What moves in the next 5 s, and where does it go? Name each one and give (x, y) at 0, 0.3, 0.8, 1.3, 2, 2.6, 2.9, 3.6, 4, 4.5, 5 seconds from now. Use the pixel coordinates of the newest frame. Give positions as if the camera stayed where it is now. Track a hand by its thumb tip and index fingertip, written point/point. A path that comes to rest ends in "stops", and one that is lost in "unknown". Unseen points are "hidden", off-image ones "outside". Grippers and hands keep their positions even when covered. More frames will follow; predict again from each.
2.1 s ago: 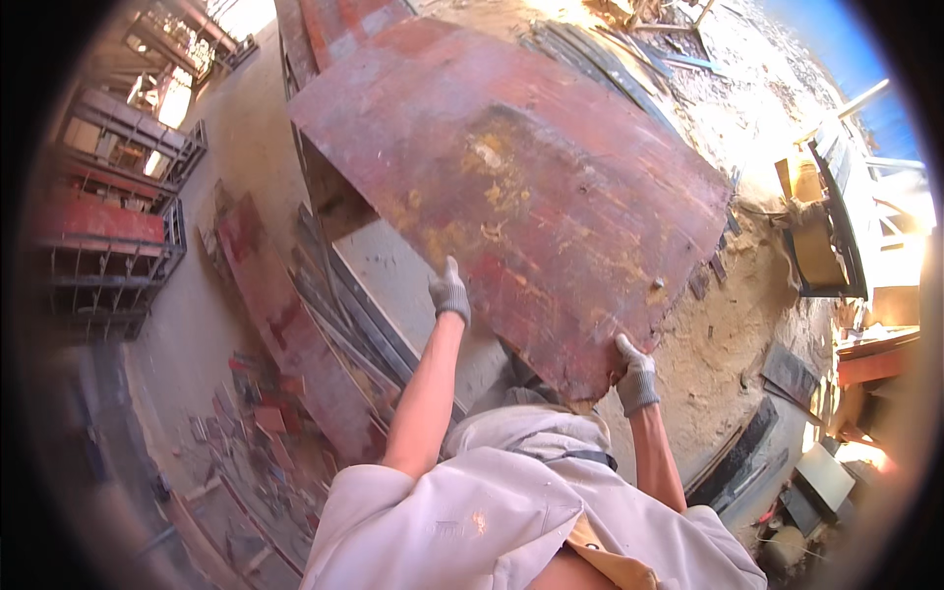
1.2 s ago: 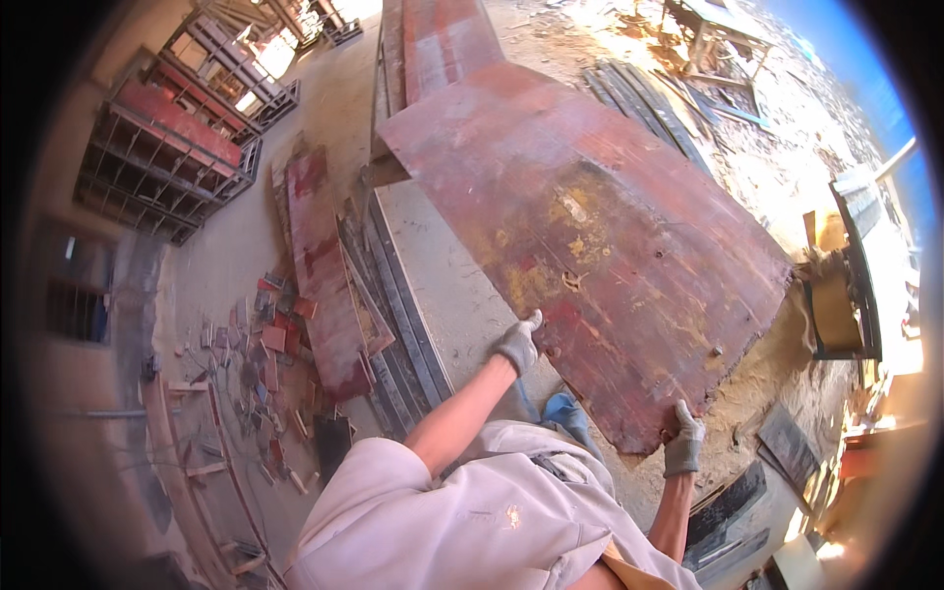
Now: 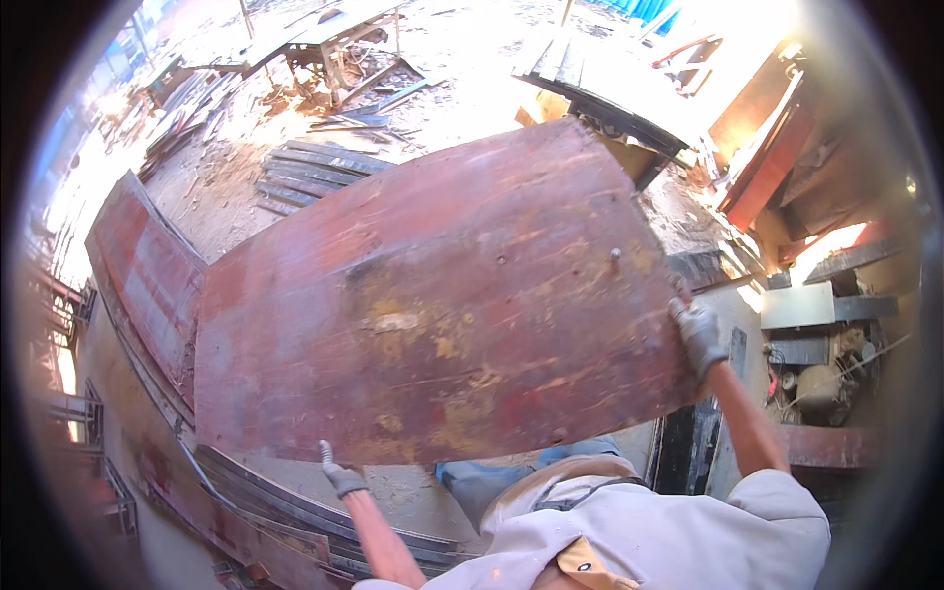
large worn red plywood sheet with yellow stains: (443, 302) (559, 240) (651, 200) (624, 240) (602, 233) (637, 256) (697, 285) (640, 306) (635, 288) (630, 259) (633, 248)
left hand: (320, 441)/(332, 432) (472, 411)/(467, 402) (605, 323)/(595, 324) (623, 331)/(618, 331) (467, 416)/(471, 416) (614, 453)/(600, 449) (666, 536)/(636, 527) (592, 529)/(578, 526) (612, 525)/(589, 526) (627, 485)/(607, 486) (643, 470)/(629, 475)
right hand: (675, 301)/(681, 328) (731, 193)/(741, 209) (729, 129)/(736, 137) (728, 268)/(719, 275) (666, 259)/(666, 267) (698, 320)/(692, 324) (740, 329)/(736, 330) (709, 323)/(691, 326) (707, 323)/(686, 326) (701, 286)/(685, 299) (700, 276)/(685, 291)

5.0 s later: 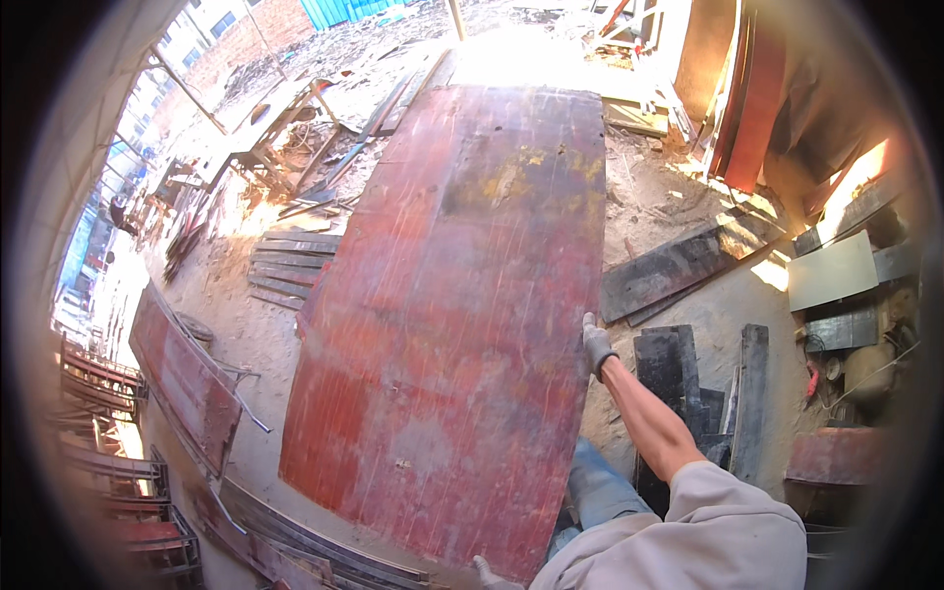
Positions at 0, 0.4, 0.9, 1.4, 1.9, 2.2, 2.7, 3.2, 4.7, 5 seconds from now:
large worn red plywood sheet with yellow stains: (457, 310) (461, 317) (457, 325) (460, 332) (452, 332) (459, 307) (500, 313) (528, 239) (534, 146) (546, 143)
left hand: (474, 549)/(485, 546) (483, 558)/(495, 549) (467, 564)/(485, 550) outside outside outside (327, 566)/(338, 581) (316, 375)/(323, 404) (378, 183)/(372, 199) (446, 187)/(436, 172)
right hand: (586, 309)/(576, 330) (591, 307)/(583, 330) (587, 305)/(577, 323) (581, 354)/(576, 369) (597, 296)/(587, 313) (592, 250)/(589, 258) (663, 291)/(658, 289) (723, 275)/(711, 273) (684, 243)/(672, 254) (687, 241)/(673, 249)

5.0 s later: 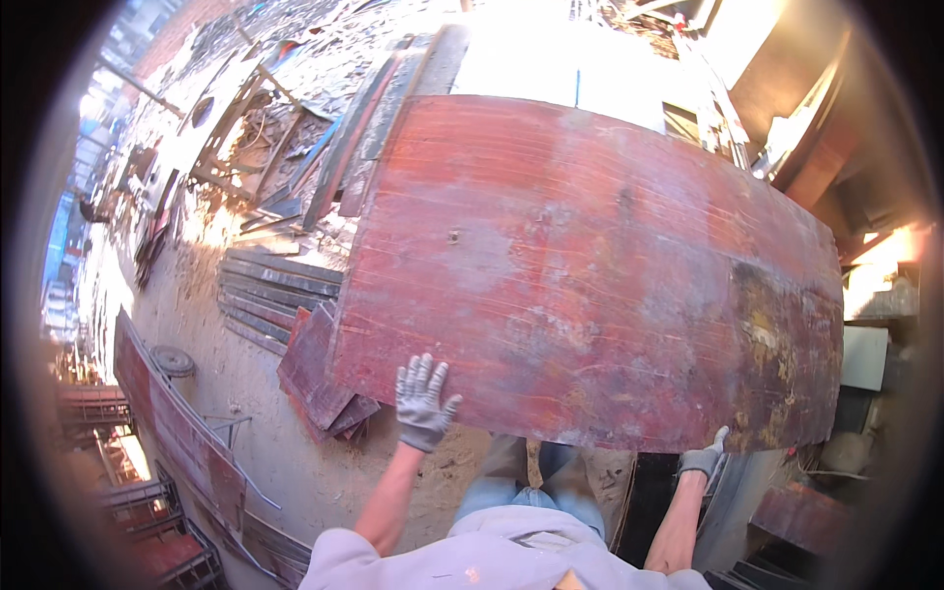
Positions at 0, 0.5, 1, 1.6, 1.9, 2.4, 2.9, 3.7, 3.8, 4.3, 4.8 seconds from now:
large worn red plywood sheet with yellow stains: (597, 273) (613, 267) (614, 232) (610, 153) (606, 142) (607, 121) (603, 92) (610, 84) (608, 80) (666, 74) (666, 73)
left hand: (450, 387)/(432, 356) (455, 374)/(449, 350) (461, 326)/(456, 303) (481, 204)/(479, 190) (490, 177)/(488, 162) (499, 142)/(494, 129) (508, 105)/(504, 94) (505, 94)/(502, 86) (509, 88)/(505, 79) (512, 61)/(508, 55) (471, 65)/(460, 89)
right hand: (728, 425)/(710, 416) (722, 408)/(705, 396) (732, 371)/(714, 363) (745, 283)/(728, 282) (743, 252)/(726, 251) (744, 226)/(730, 225) (736, 182)/(726, 186) (619, 124)/(633, 115) (620, 119)/(633, 110) (623, 71)/(633, 67) (643, 97)/(647, 79)

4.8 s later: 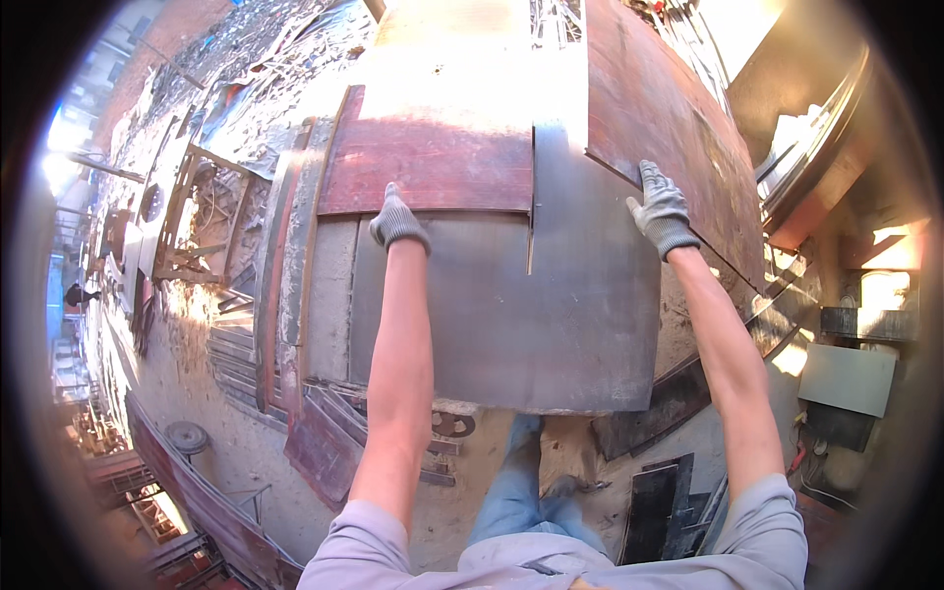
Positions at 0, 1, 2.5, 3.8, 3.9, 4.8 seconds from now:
large worn red plywood sheet with yellow stains: (671, 133) (688, 160) (688, 160) (700, 136) (697, 142) (693, 413)
red plywood piece with orange end: (435, 118) (346, 330) (326, 455) stops
left hand: (388, 184)/(385, 212) (265, 415)/(265, 408) (358, 573)/(375, 582) (628, 123)/(589, 97) (621, 107)/(572, 92) (520, 574)/(507, 566)
right hand: (638, 192)/(644, 160) (617, 362)/(552, 348) (591, 572)/(579, 565) (720, 262)/(694, 270) (720, 247)/(693, 256) (746, 542)/(746, 526)

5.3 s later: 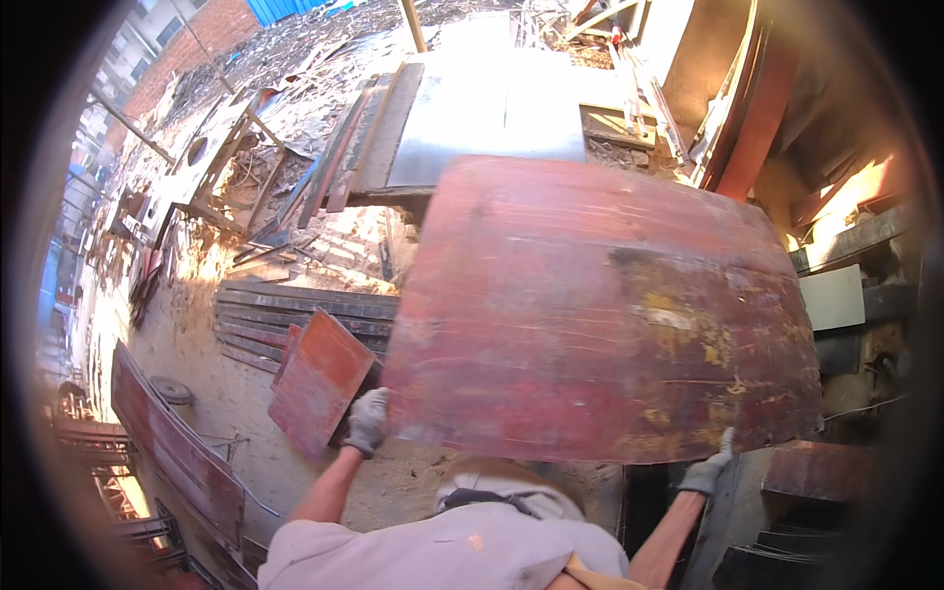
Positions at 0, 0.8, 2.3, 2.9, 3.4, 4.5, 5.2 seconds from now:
large worn red plywood sheet with yellow stains: (605, 310) (481, 251) (504, 151) (502, 115) (501, 99) (547, 47) hidden
red rectangular plywood piece: hidden hidden hidden hidden hidden (453, 50) (427, 44)
left hand: (381, 389)/(385, 399) (313, 344)/(312, 365) (387, 228)/(390, 245) (403, 177)/(376, 179) (432, 141)/(431, 136) (428, 72)/(404, 77) (400, 55)/(401, 55)
right hand: (726, 427)/(717, 415) (652, 352)/(643, 348) (631, 242)/(625, 245) (568, 189)/(582, 181) (550, 146)/(557, 142) (543, 81)/(557, 75) (551, 101)/(550, 113)

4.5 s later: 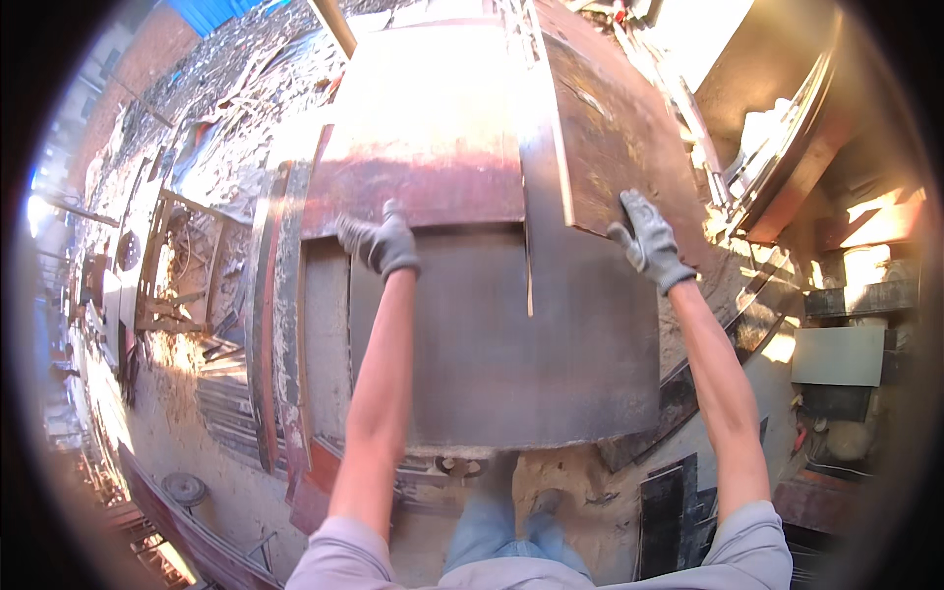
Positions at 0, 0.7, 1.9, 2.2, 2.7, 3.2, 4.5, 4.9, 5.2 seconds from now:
large worn red plywood sheet with yellow stains: (627, 140) hidden hidden hidden (699, 285) (720, 249) hidden hidden outside
red rectangular plywood piece: (425, 133) (365, 177) (350, 589) (326, 492) stops
left hand: (384, 195)/(341, 211) (310, 227)/(313, 219) outside outside (621, 441)/(615, 435) (669, 374)/(661, 360) outside outside outside
right hand: (615, 220)/(631, 189) (645, 322)/(633, 322) outside (605, 574)/(611, 581) (670, 382)/(647, 387) (646, 329)/(637, 329) outside outside outside/(668, 588)

